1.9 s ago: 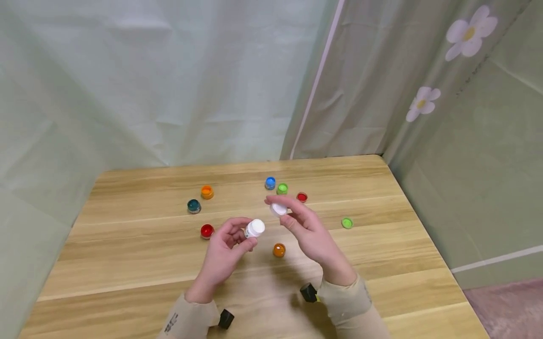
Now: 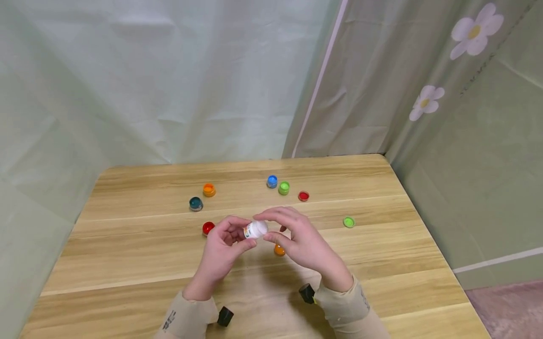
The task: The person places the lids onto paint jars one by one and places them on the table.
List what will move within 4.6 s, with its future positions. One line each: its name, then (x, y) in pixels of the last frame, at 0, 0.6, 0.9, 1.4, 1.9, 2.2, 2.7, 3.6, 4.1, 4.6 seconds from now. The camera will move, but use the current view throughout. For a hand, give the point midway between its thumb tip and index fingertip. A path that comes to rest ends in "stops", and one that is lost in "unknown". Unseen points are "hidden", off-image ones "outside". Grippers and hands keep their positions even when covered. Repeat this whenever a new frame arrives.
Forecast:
right hand: (249, 229) (255, 236) (261, 235) (263, 221) (258, 232) (258, 234) (257, 233) (271, 222) (262, 229) (255, 236)

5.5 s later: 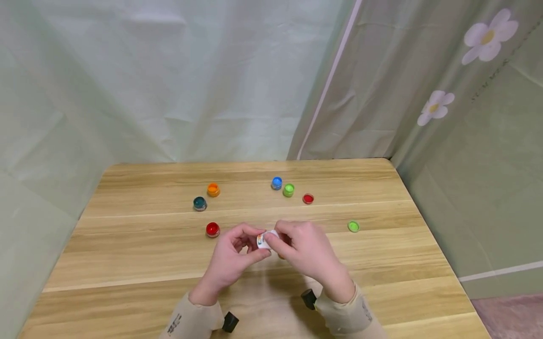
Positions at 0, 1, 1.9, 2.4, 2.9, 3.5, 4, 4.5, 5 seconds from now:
white paint jar: (263, 241) (263, 241) (211, 235) (178, 239) (166, 243) stops
white jar lid: (272, 235) (271, 236) (208, 232) (177, 236) (165, 240) stops
left hand: (257, 243) (258, 241) (206, 234) (175, 237) (163, 244) (159, 245) (159, 244) (153, 228) (191, 233)
right hand: (265, 243) (262, 244) (289, 233) (298, 241) (300, 242) (300, 242) (300, 243) (318, 227) (318, 229)

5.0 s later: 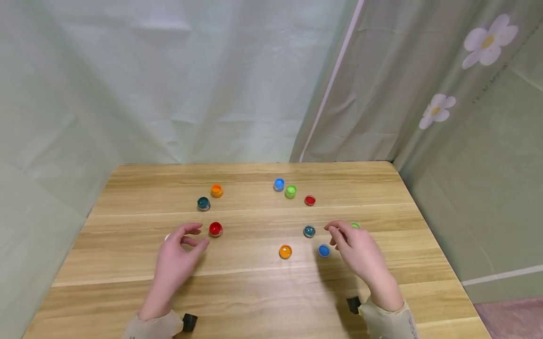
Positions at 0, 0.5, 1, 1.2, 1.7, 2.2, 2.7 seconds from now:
red paint jar: (216, 230) (216, 230) (215, 229) (215, 229) (216, 223) (222, 215) (235, 222)
left hand: (194, 232) (205, 227) (208, 229) (208, 230) (210, 224) (217, 215) (228, 223)
right hand: (319, 229) (316, 230) (314, 231) (314, 231) (313, 230) (309, 217) (300, 199)

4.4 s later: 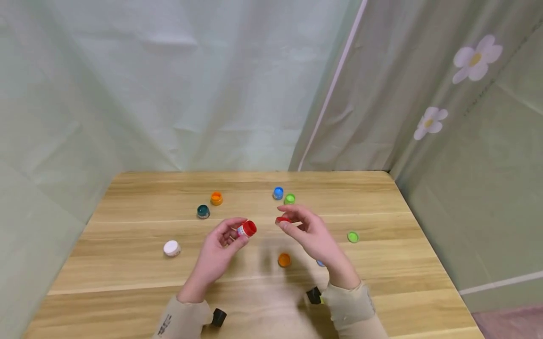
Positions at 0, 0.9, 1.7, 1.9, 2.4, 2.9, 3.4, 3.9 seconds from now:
red paint jar: (247, 229) (255, 229) (255, 233) (254, 234) (254, 233) (257, 238) (255, 233) (254, 234)
red jar lid: (283, 220) (271, 226) (263, 233) (263, 233) (263, 231) (265, 238) (264, 232) (263, 234)
left hand: (238, 229) (244, 230) (246, 233) (246, 232) (246, 234) (251, 240) (247, 234) (245, 233)
right hand: (269, 219) (258, 226) (252, 235) (252, 235) (251, 235) (254, 238) (258, 228) (251, 235)

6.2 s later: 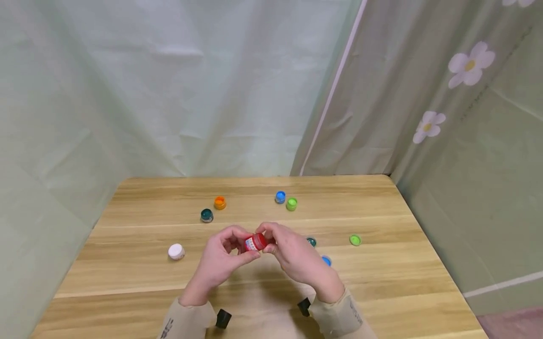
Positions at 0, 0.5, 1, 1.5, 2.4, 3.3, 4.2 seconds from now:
red paint jar: (252, 244) (253, 246) (252, 244) (252, 243) (203, 241) (189, 249) (192, 251)
red jar lid: (261, 240) (261, 244) (260, 243) (252, 240) (201, 239) (188, 246) (191, 249)
left hand: (245, 247) (246, 249) (247, 246) (247, 242) (196, 239) (183, 249) (187, 251)
right hand: (250, 242) (250, 244) (249, 242) (255, 236) (267, 239) (277, 242) (277, 242)

